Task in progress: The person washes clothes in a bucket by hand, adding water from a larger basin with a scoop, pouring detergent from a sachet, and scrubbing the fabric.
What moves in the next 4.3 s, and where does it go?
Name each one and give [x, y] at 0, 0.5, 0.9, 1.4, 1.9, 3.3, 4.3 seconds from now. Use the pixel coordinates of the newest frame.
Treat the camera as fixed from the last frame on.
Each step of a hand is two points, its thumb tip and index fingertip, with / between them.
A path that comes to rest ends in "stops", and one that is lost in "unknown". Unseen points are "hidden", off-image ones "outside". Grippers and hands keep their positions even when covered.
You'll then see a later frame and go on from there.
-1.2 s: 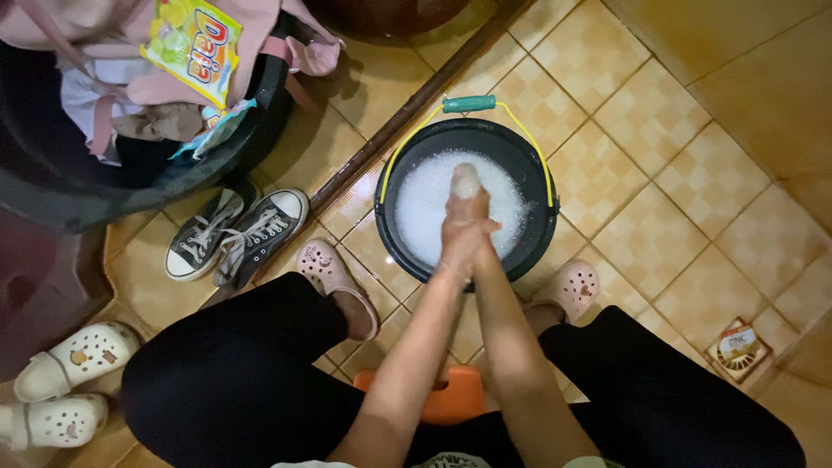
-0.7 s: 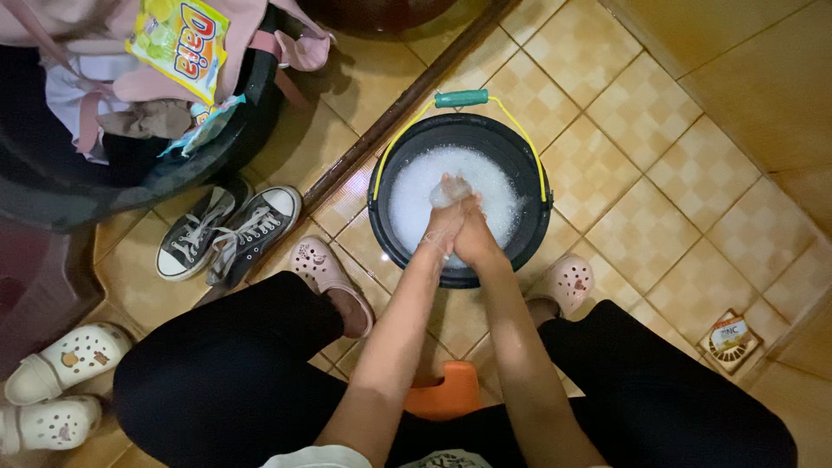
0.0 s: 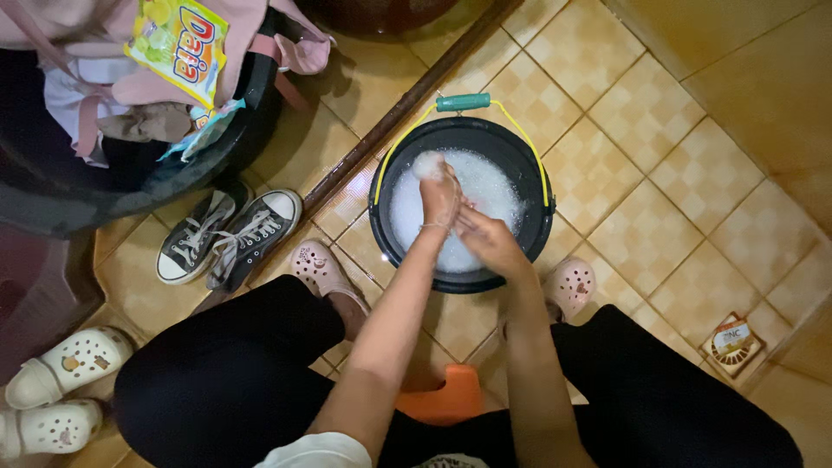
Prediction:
black bucket with yellow handle: [462, 203] [462, 203] [462, 203] [462, 203] [462, 203] [462, 203] [533, 78]
small wet pale cloth: [430, 169] [471, 198] [473, 191] [472, 190] [471, 233] hidden hidden
left hand: [445, 163]/[454, 173] [477, 227]/[478, 217] [477, 247]/[476, 226] [503, 232]/[506, 212] [480, 206]/[487, 203] [462, 277]/[465, 243] [491, 124]/[500, 113]
right hand: [459, 232]/[452, 206] [445, 218]/[449, 205] [457, 194]/[458, 202] [465, 208]/[467, 207] [482, 209]/[482, 216] [484, 256]/[485, 237] [497, 135]/[502, 140]

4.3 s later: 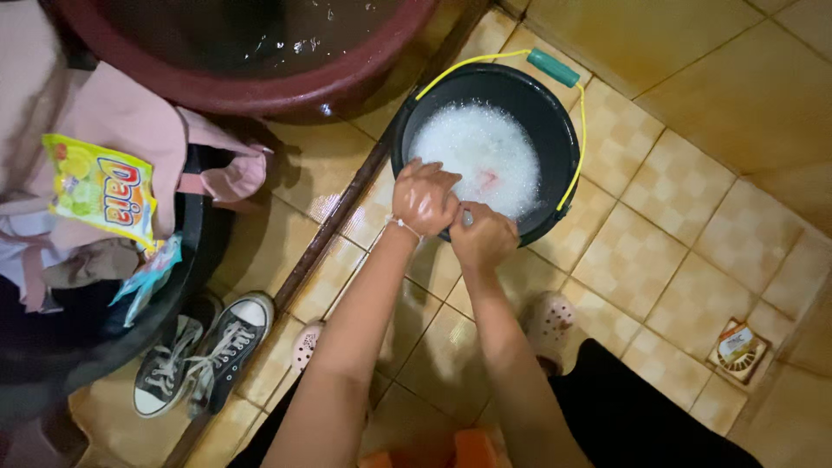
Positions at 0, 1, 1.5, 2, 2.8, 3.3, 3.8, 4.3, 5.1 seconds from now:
black bucket with yellow handle: [485, 153] [470, 162] stops
black water scoop with yellow handle: hidden outside [253, 32] [300, 31] [287, 23] [317, 28] [331, 39] [353, 50] [357, 69]
left hand: [451, 195]/[457, 180] outside outside [207, 15]/[213, 7] [330, 135]/[301, 118] [343, 152]/[321, 133] [354, 162]/[319, 144] [353, 162]/[345, 152] [377, 171]/[361, 151]
right hand: [459, 205]/[464, 207] [479, 210]/[485, 211] [483, 182]/[493, 190] [489, 180]/[498, 189] [415, 196]/[412, 189] [301, 124]/[322, 147] [310, 144]/[323, 152] [320, 156]/[318, 151] [340, 175]/[361, 169]

